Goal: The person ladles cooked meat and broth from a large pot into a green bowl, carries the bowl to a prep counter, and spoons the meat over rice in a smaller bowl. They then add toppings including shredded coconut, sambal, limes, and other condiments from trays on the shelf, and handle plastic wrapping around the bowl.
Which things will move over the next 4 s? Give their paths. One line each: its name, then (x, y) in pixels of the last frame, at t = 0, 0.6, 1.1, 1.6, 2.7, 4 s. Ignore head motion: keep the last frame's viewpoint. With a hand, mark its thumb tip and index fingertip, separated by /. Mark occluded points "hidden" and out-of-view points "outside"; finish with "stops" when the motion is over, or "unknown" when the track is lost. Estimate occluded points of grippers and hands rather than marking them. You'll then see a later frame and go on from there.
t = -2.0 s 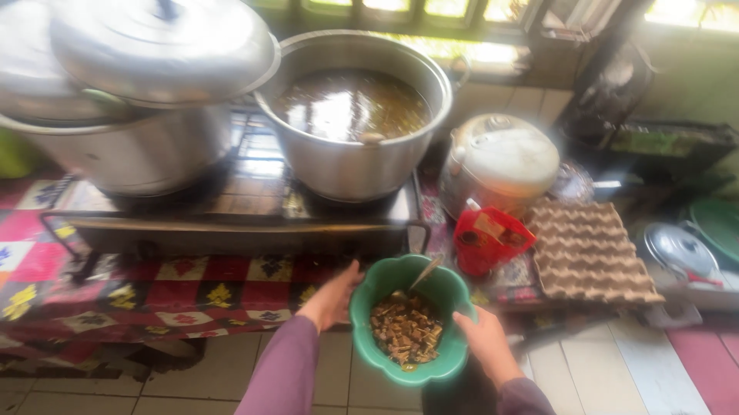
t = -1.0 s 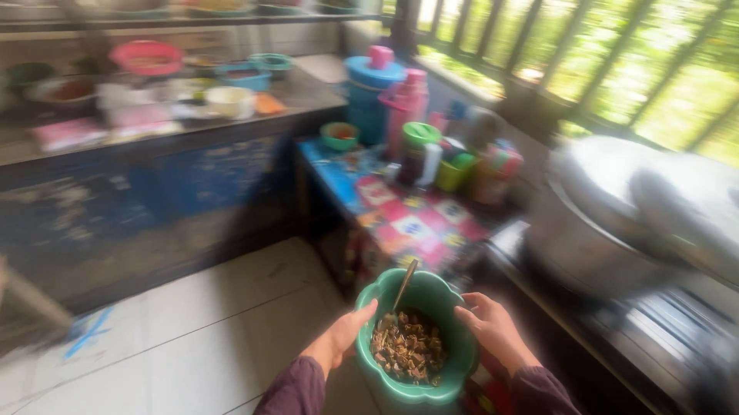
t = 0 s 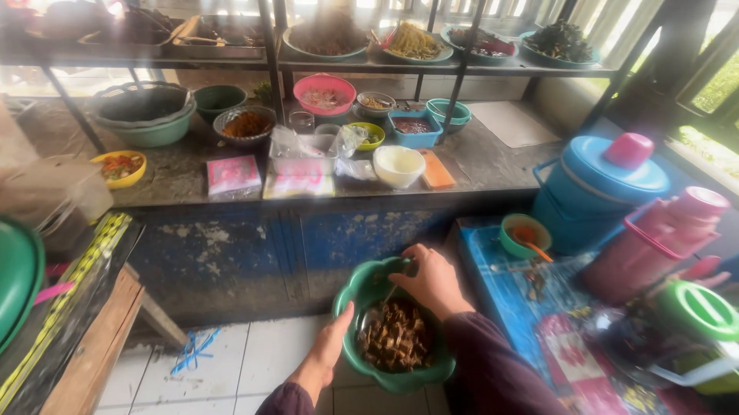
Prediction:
green scalloped bowl: (393, 325) (380, 236) (387, 173) (388, 160) (391, 157) (393, 153)
metal spoon for meat: (387, 296) (375, 207) (386, 147) hidden (404, 176) (409, 173)
left hand: (350, 304)/(348, 312) (344, 212)/(346, 227) (358, 155)/(359, 172) (361, 145)/(363, 156) (366, 143)/(368, 152) (368, 141)/(370, 152)
right hand: (396, 278)/(408, 256) (393, 192)/(400, 187) (394, 143)/(391, 143) (428, 147)/(425, 147) (432, 171)/(426, 172) (434, 168)/(428, 170)

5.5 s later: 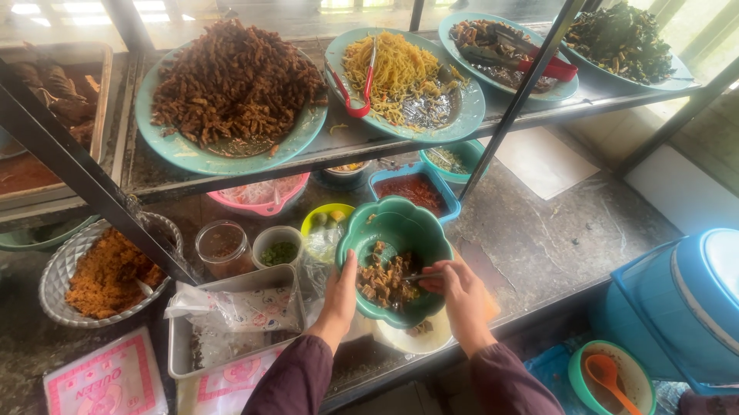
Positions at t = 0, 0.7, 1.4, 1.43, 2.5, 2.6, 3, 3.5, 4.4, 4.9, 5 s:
green scalloped bowl: (394, 261) (398, 264) (385, 258) (385, 259) (388, 259) (386, 254) (367, 241) (395, 265) (396, 260) stops
metal spoon for meat: (418, 277) (410, 288) (430, 284) (430, 285) (416, 286) (422, 284) (449, 301) (440, 299) (425, 295) stops
left hand: (349, 254)/(348, 250) (355, 255)/(353, 250) (340, 254)/(339, 248) (340, 253)/(339, 247) (344, 252)/(343, 246) (340, 249)/(340, 245) (323, 240)/(325, 234) (349, 252)/(352, 247) (350, 251)/(351, 246) stops
right hand: (449, 267)/(437, 265) (443, 281)/(431, 280) (477, 282)/(467, 278) (477, 283)/(467, 279) (468, 285)/(458, 281) (475, 284)/(465, 281) (491, 309)/(477, 299) (466, 265)/(457, 261) (467, 292)/(456, 289) (470, 287)/(459, 284) (470, 287)/(459, 284)

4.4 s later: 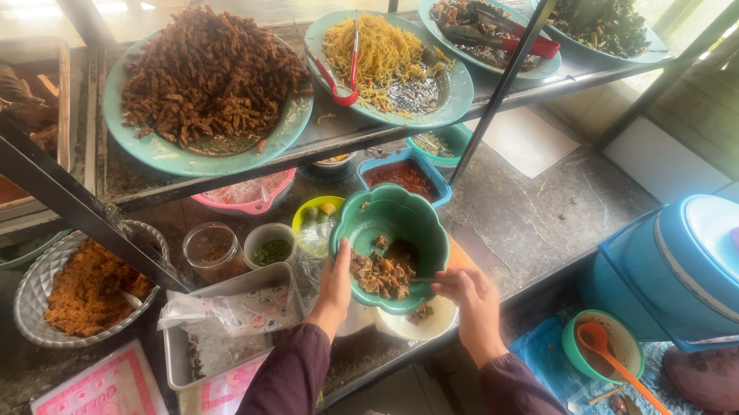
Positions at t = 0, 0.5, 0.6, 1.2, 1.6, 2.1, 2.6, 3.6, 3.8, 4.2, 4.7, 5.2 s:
green scalloped bowl: (389, 248) (386, 246) (388, 246) (375, 231) (372, 233) (395, 250) (388, 247) (360, 232) (394, 233) (473, 243) (511, 211) (511, 211)
metal spoon for meat: (420, 280) (422, 277) (421, 277) (443, 280) (434, 276) (423, 272) (433, 265) (454, 273) (451, 260) (490, 259) (523, 239) (520, 230)
left hand: (342, 242)/(342, 237) (341, 238)/(339, 232) (342, 238)/(341, 232) (332, 229)/(328, 222) (327, 231)/(325, 225) (350, 241)/(349, 235) (345, 240)/(339, 231) (311, 235)/(317, 228) (345, 229)/(349, 232) (435, 225)/(431, 228) (474, 229)/(461, 216) (329, 281)/(322, 264)
right hand: (462, 273)/(450, 271) (463, 269)/(453, 266) (463, 268)/(452, 266) (494, 275)/(482, 272) (486, 285)/(472, 279) (453, 259)/(444, 257) (479, 257)/(469, 253) (491, 289)/(481, 281) (497, 264)/(487, 254) (521, 279)/(521, 275) (536, 241)/(537, 244) (407, 225)/(407, 211)

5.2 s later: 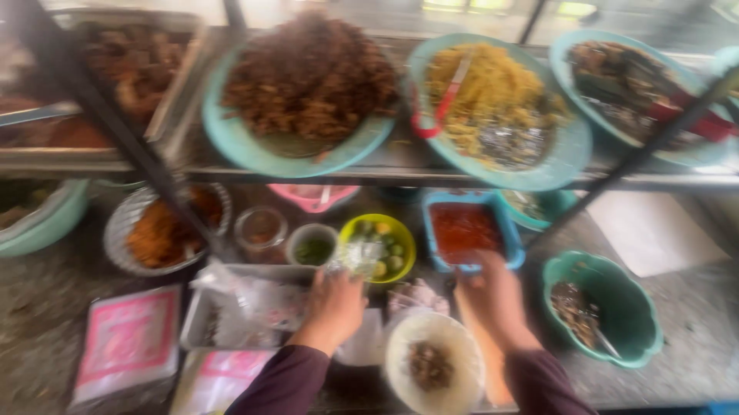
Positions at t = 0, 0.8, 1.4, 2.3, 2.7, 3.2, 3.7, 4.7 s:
small clear plastic bag: (356, 263) (320, 335) (333, 334) (337, 309) (331, 325) (331, 325) (331, 325) (379, 294)
left hand: (361, 299)/(361, 279) (329, 308)/(328, 298) (335, 300)/(332, 285) (398, 332)/(405, 313) (264, 287)/(260, 269) (248, 292)/(247, 276) (260, 287)/(261, 267) (382, 281)/(378, 273)
right hand: (460, 274)/(465, 259) (319, 250)/(317, 249) (324, 238)/(321, 235) (459, 349)/(440, 336) (274, 226)/(269, 223) (279, 249)/(285, 246) (271, 230)/(267, 229) (445, 361)/(452, 359)

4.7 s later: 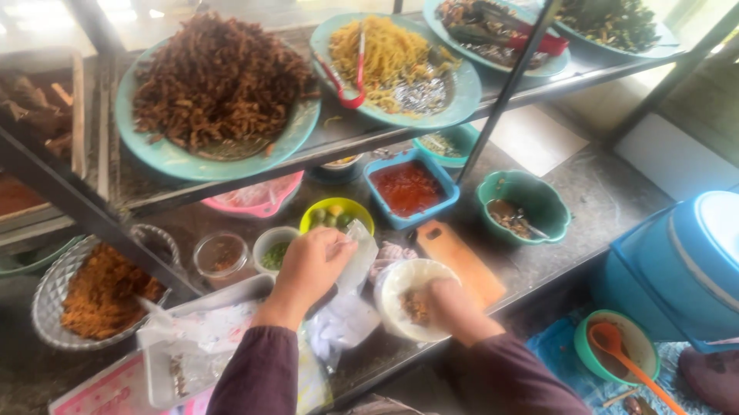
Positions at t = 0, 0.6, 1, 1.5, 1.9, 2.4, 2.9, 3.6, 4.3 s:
small clear plastic bag: (354, 259) (463, 225) (508, 218) (501, 235) (484, 237) (464, 242) (468, 252) (471, 254) (456, 250)
left hand: (353, 247)/(346, 243) (465, 246)/(453, 209) (478, 267)/(470, 242) (494, 278)/(472, 235) (468, 259)/(458, 258) (465, 233)/(453, 239) (470, 234)/(463, 234) (467, 263)/(472, 241) (444, 250)/(446, 229)
right hand: (424, 302)/(429, 298) (463, 237)/(458, 232) (521, 205)/(517, 209) (519, 224)/(521, 221) (496, 232)/(497, 230) (470, 253)/(477, 255) (474, 254)/(480, 255) (478, 260)/(476, 236) (461, 256)/(463, 231)

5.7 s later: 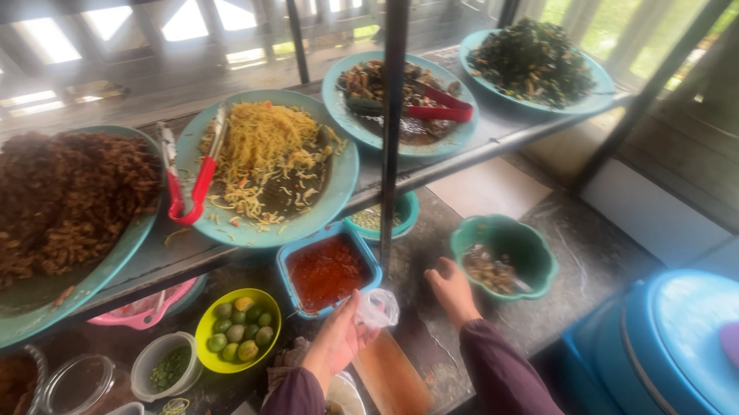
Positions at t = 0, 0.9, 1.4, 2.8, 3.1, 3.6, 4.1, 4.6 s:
small clear plastic bag: (376, 309) (379, 297) (380, 306) (391, 319) (387, 318) (386, 315) (387, 317) (390, 301)
round teal bowl of sprouts: (383, 214) (422, 240) (438, 308) stops
metal spoon for sprouts: hidden (412, 242) (412, 242) (442, 312) (441, 315) (455, 308) (433, 321) (441, 306)
left hand: (354, 292)/(368, 293) (355, 286)/(368, 286) (359, 297)/(371, 294) (375, 309)/(380, 302) (373, 310)/(376, 302) (385, 313)/(380, 298) (383, 313)/(378, 299) (380, 296)/(379, 283)
right hand: (427, 268)/(440, 252) (431, 272)/(431, 269) (455, 362)/(458, 351) (469, 327)/(457, 316) (462, 312)/(456, 311) (475, 304)/(476, 305) (444, 338)/(432, 335) (460, 318)/(450, 310)

